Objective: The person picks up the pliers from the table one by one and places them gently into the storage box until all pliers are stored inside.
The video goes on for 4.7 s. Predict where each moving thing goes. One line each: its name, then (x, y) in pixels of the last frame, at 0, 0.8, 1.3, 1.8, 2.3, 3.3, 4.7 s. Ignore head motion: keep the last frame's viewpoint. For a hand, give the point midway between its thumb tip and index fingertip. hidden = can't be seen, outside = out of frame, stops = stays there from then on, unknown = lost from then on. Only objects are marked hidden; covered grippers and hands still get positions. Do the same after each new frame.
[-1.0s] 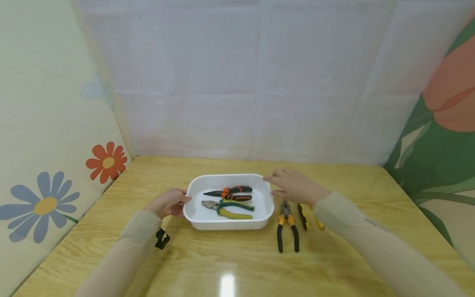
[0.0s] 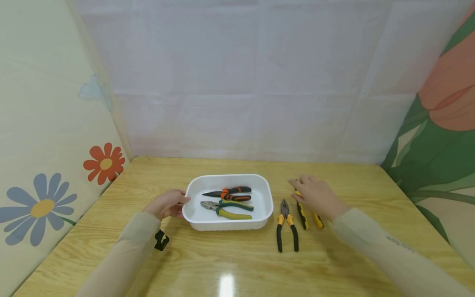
yellow and black pliers: (307, 208) (307, 208) (307, 208) (304, 201) (305, 201) (309, 196) (297, 185)
right hand: (295, 190) (301, 200) (301, 206) (298, 206) (300, 206) (307, 198) (300, 192)

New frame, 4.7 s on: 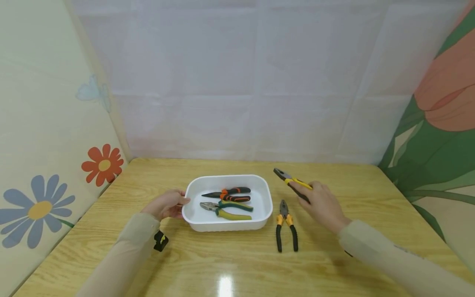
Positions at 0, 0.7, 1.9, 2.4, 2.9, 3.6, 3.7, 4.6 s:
yellow and black pliers: (297, 186) (284, 184) (262, 182) (251, 183) (241, 186) (233, 191) (231, 191) (225, 204)
right hand: (300, 192) (287, 192) (266, 191) (257, 193) (250, 196) (242, 198) (241, 197) (232, 210)

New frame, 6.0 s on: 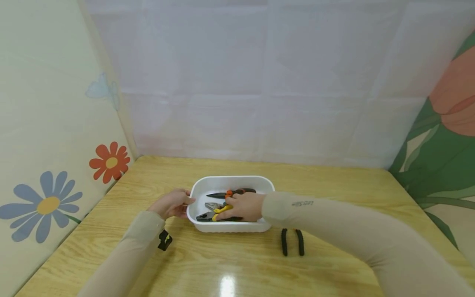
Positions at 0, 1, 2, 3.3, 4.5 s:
right hand: (228, 222) (243, 207) (278, 193) (293, 217) (290, 229)

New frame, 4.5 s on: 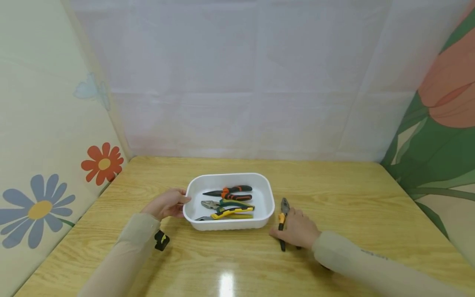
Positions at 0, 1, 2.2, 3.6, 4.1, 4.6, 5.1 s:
orange and black combination pliers: (286, 223) (290, 214) (300, 199) (278, 186) (271, 183) (260, 183) (254, 184)
right hand: (286, 224) (293, 217) (300, 198) (279, 189) (271, 186) (261, 188) (255, 190)

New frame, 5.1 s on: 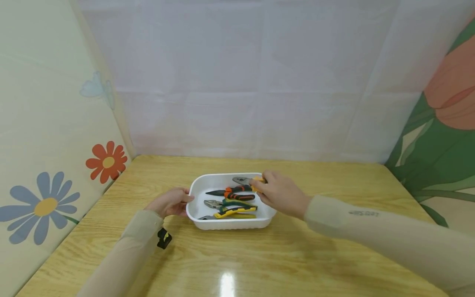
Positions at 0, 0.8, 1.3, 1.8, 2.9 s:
orange and black combination pliers: (258, 184) (247, 187) (242, 185) (235, 191) (234, 205)
right hand: (258, 190) (246, 194) (242, 195) (235, 197) (235, 209)

